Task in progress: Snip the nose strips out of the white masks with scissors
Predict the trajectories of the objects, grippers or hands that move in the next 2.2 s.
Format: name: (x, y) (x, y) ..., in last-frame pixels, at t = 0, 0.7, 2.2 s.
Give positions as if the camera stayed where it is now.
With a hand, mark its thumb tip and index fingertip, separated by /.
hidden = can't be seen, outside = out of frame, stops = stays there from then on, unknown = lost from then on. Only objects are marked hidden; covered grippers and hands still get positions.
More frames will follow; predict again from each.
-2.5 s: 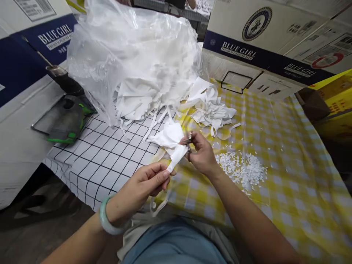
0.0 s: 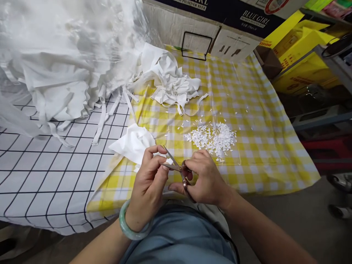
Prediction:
metal scissors with copper handles: (181, 170) (186, 168) (138, 167)
white fabric mask: (136, 144) (141, 143) (117, 157)
left hand: (167, 162)/(172, 171) (175, 160)/(181, 169) (69, 156)/(81, 168)
right hand: (170, 185)/(189, 181) (175, 178)/(194, 179) (126, 165)/(133, 154)

